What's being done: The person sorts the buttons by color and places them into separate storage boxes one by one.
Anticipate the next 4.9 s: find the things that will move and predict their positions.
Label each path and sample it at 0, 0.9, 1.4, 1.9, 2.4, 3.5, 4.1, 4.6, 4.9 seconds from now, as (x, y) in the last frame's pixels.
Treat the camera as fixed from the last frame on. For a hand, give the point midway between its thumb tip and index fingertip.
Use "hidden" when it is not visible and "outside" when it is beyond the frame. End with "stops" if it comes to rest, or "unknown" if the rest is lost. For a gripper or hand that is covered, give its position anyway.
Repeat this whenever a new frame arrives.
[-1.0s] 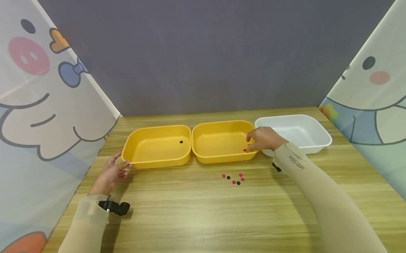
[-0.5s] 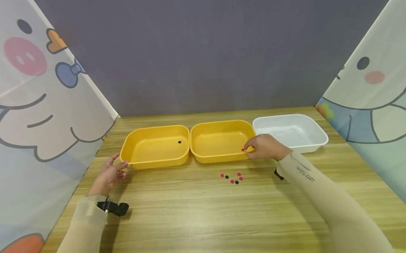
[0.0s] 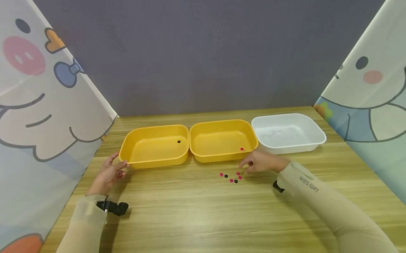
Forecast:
pink button: (240, 178) (240, 178) (240, 178) (240, 178) (240, 177) (240, 174) (240, 164) (240, 151) (240, 148)
right hand: (244, 174) (241, 181) (241, 181) (242, 181) (244, 181) (242, 178) (243, 165) (243, 154) (242, 151)

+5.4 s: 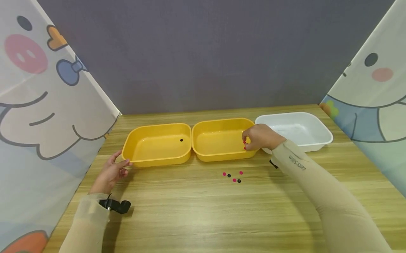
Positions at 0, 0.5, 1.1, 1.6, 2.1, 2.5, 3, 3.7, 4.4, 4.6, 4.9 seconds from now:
pink button: (245, 143) (247, 138) (245, 142) (243, 145) (241, 148) stops
right hand: (247, 146) (249, 142) (248, 144) (248, 145) (248, 165) (246, 179) stops

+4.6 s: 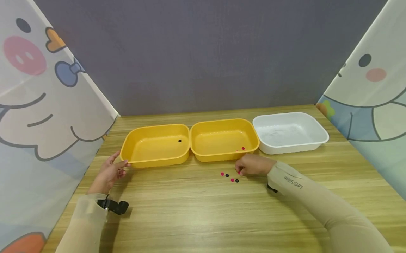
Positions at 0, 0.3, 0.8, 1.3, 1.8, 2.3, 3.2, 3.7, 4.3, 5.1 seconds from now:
pink button: (239, 172) (240, 172) (241, 171) (242, 170) (242, 165) (243, 159) (242, 147) (246, 141) (246, 140) (245, 143)
right hand: (241, 178) (241, 178) (244, 175) (243, 175) (244, 167) (246, 162) (246, 150) (249, 143) (248, 141) (247, 145)

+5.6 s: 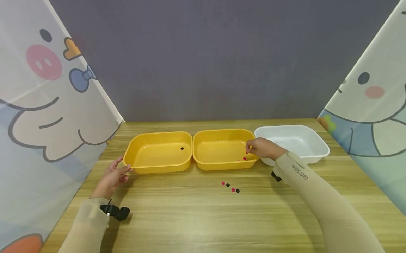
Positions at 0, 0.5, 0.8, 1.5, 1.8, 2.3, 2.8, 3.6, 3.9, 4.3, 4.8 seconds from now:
right hand: (250, 154) (250, 155) (250, 156) (245, 166) (243, 173) (242, 179) (239, 183) (237, 184) (236, 187) (236, 189) (236, 191)

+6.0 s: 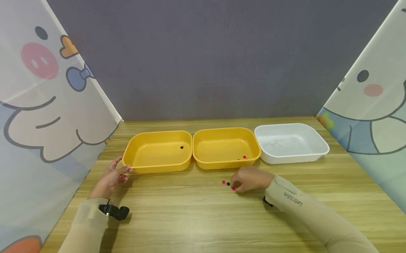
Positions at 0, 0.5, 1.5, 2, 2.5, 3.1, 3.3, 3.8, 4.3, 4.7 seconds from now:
pink button: (233, 188) (234, 188) (233, 189) (233, 190) (233, 189) (234, 185) (235, 183) (236, 178) (237, 173) (236, 170)
right hand: (235, 194) (236, 193) (235, 193) (235, 194) (237, 196) (238, 190) (238, 189) (239, 184) (240, 177) (240, 175)

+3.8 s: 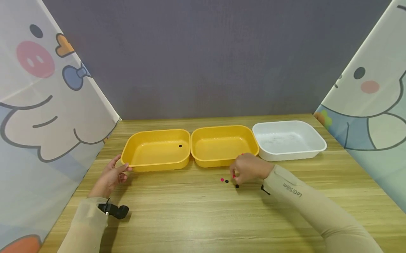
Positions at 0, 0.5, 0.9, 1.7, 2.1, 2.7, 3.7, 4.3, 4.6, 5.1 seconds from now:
pink button: (234, 176) (235, 170) (234, 168) (237, 159) (240, 156) (241, 150) (243, 149) hidden hidden hidden
right hand: (237, 182) (238, 175) (238, 172) (240, 164) (243, 159) (243, 155) (245, 154) (243, 155) (244, 153) (238, 156)

